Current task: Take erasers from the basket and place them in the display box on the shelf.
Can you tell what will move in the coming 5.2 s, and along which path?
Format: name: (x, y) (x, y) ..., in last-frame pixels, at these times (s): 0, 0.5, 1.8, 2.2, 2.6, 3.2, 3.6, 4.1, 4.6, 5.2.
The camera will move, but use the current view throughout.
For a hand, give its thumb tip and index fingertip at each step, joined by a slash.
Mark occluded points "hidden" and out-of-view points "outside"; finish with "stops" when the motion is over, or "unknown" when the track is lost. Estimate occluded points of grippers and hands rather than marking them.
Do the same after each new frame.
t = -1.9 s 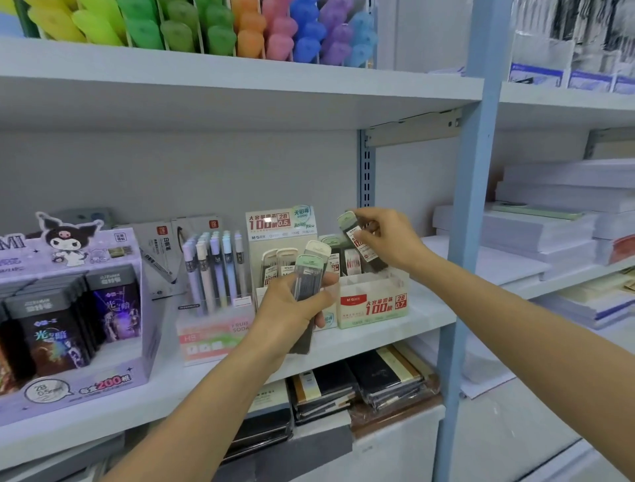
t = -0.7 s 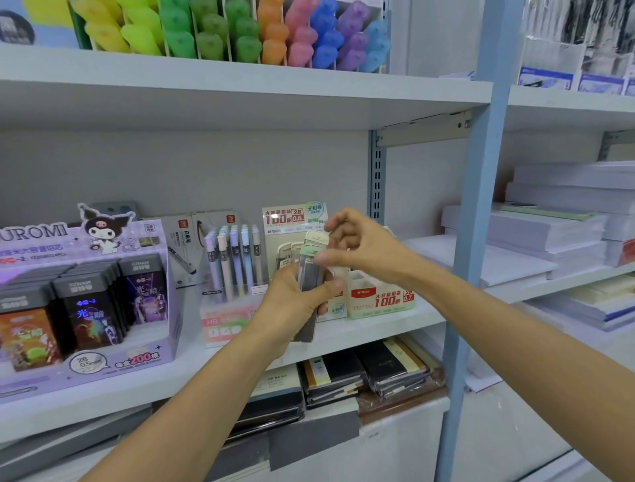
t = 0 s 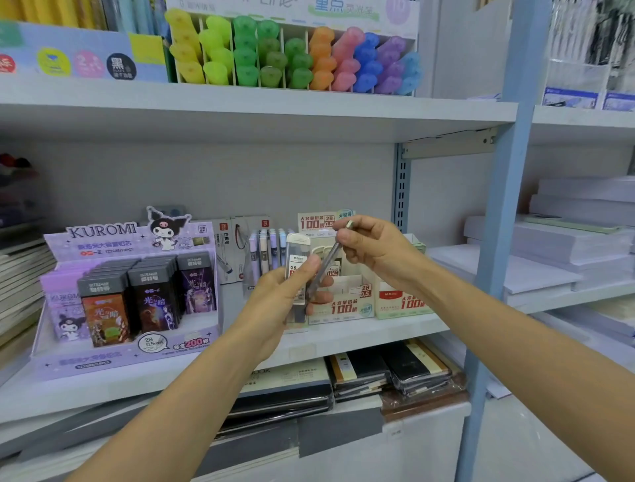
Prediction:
green-capped grey case: (328, 261) (351, 240) hidden hidden hidden hidden hidden hidden hidden hidden
white-capped grey case: (297, 278) (288, 278) (328, 285) (353, 239) (335, 259) (333, 266) stops
left hand: (321, 260)/(327, 267) (300, 271)/(313, 270) (341, 284)/(338, 274) (322, 307)/(326, 269) (322, 318)/(326, 271) (251, 451)/(260, 434) outside outside outside outside
right hand: (338, 235)/(331, 229) (360, 217)/(357, 215) (331, 258)/(320, 254) (359, 221)/(355, 211) (337, 244)/(332, 231) (275, 385)/(274, 391) outside outside outside outside

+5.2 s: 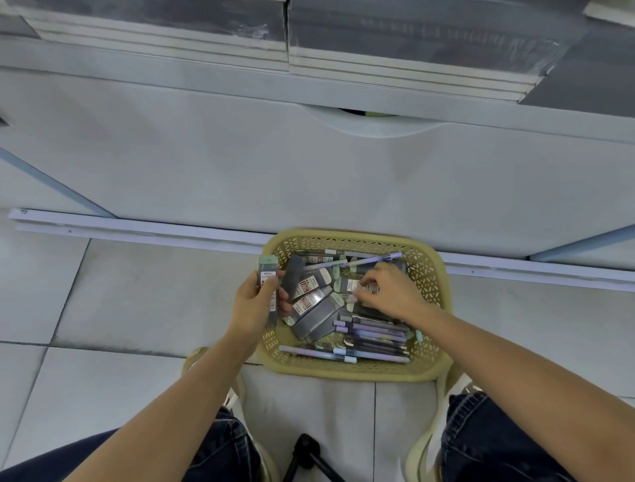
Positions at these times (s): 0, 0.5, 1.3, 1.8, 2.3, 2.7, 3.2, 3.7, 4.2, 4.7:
green-capped grey case: (268, 287) (269, 291) (285, 299) (268, 292) (253, 254) (231, 213) (306, 58) hidden hidden hidden
green-capped grey case: (350, 286) (347, 298) (318, 311) (286, 302) (273, 265) (262, 231) (357, 110) hidden hidden hidden
green-capped grey case: hidden hidden hidden (326, 262) (319, 240) (326, 204) (417, 150) hidden hidden hidden
left hand: (274, 277)/(282, 275) (278, 279)/(282, 280) (319, 310)/(304, 292) (284, 296)/(288, 287) (281, 245)/(283, 250) (275, 205)/(268, 203) (408, 67)/(396, 48) unknown
right hand: (352, 289)/(363, 286) (343, 306)/(347, 281) (317, 293)/(311, 289) (333, 258)/(333, 261) (347, 252)/(342, 235) (353, 206)/(332, 218) (425, 70)/(388, 25) unknown

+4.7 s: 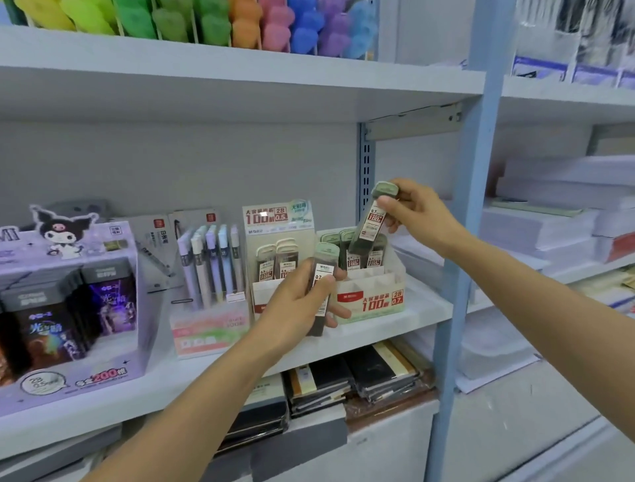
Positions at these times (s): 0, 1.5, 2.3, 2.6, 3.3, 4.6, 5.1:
green-capped grey case: (321, 287) (392, 227) (372, 255) stops
green-capped grey case: (372, 220) (352, 253) (352, 253) (352, 253) hidden hidden hidden
left hand: (329, 272)/(342, 268) (348, 286)/(351, 265) (342, 326)/(353, 290) (230, 474)/(243, 455) outside outside outside
right hand: (381, 202)/(376, 200) (402, 203)/(399, 200) (376, 236)/(373, 222) (244, 417)/(239, 423) outside outside outside

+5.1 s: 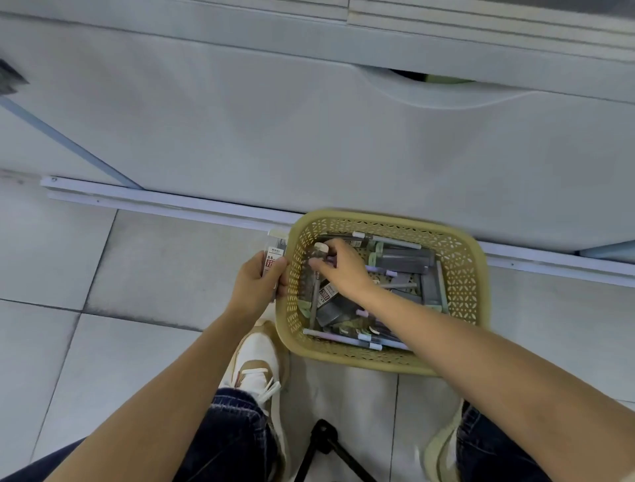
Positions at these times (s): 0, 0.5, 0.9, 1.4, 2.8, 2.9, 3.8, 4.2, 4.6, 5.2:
white-capped grey case: (273, 258) (277, 255) (309, 238) (328, 225) (302, 166) (323, 179) hidden hidden hidden hidden
white-capped grey case: (316, 263) (322, 264) (347, 250) (388, 243) (424, 159) (422, 184) hidden hidden hidden hidden
green-capped grey case: (309, 283) (309, 273) (329, 272) (365, 317) (208, 238) (243, 251) hidden hidden hidden hidden
left hand: (283, 259)/(284, 270) (293, 256)/(288, 264) (337, 256)/(326, 249) (378, 242)/(379, 215) (290, 169)/(299, 157) (310, 178)/(323, 172) unknown
right hand: (309, 260)/(317, 253) (308, 247)/(318, 257) (326, 224)/(342, 227) (366, 189)/(367, 187) (442, 114)/(438, 84) (437, 128)/(427, 106) unknown

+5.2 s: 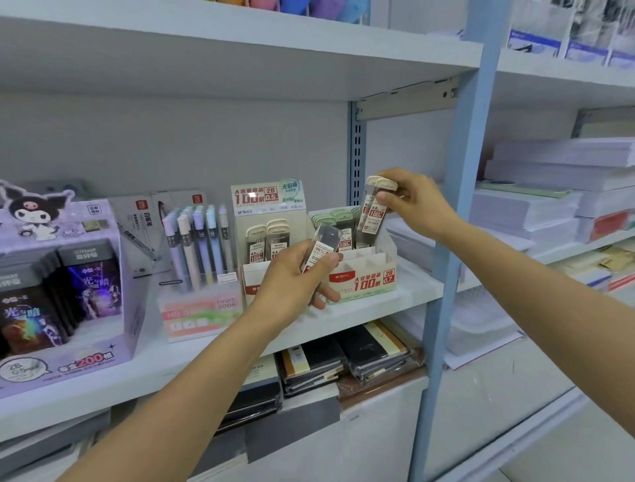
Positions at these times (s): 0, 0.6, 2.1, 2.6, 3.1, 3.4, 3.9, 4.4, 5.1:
white-capped grey case: (367, 211) (379, 212) (367, 235) (370, 189) (299, 215) (303, 207) (298, 222) (297, 227) (298, 241)
white-capped grey case: (375, 213) (373, 208) (323, 234) (315, 233) (282, 227) (289, 215) hidden hidden hidden
green-capped grey case: (319, 256) (318, 257) (289, 245) (279, 244) (238, 247) (205, 252) (237, 260) (247, 266) (247, 262)
left hand: (336, 251)/(340, 254) (336, 251)/(340, 254) (323, 249)/(313, 240) (313, 248)/(303, 238) (261, 237)/(265, 234) (220, 248)/(228, 246) (245, 269)/(252, 261) (259, 273)/(263, 266) (262, 267)/(266, 262)
right hand: (379, 195)/(370, 182) (374, 189)/(368, 177) (363, 232)/(366, 215) (373, 154)/(366, 146) (302, 172)/(298, 172) (300, 170)/(297, 166) (292, 189)/(290, 184) (291, 198)/(287, 192) (286, 191)/(279, 183)

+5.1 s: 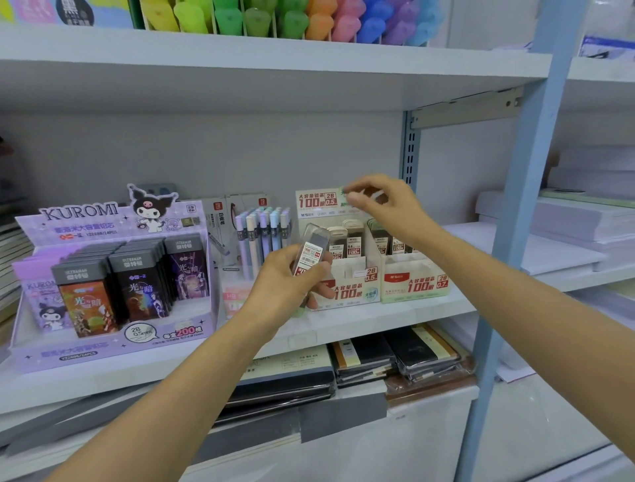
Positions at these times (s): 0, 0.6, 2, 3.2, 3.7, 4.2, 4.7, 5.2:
green-capped grey case: (310, 258) (345, 243) (416, 237) hidden hidden hidden hidden hidden
left hand: (326, 263)/(330, 259) (343, 239)/(340, 228) (404, 302)/(416, 250) outside outside outside outside outside
right hand: (348, 196)/(341, 189) (372, 249)/(365, 242) (413, 226)/(408, 212) outside outside outside outside outside

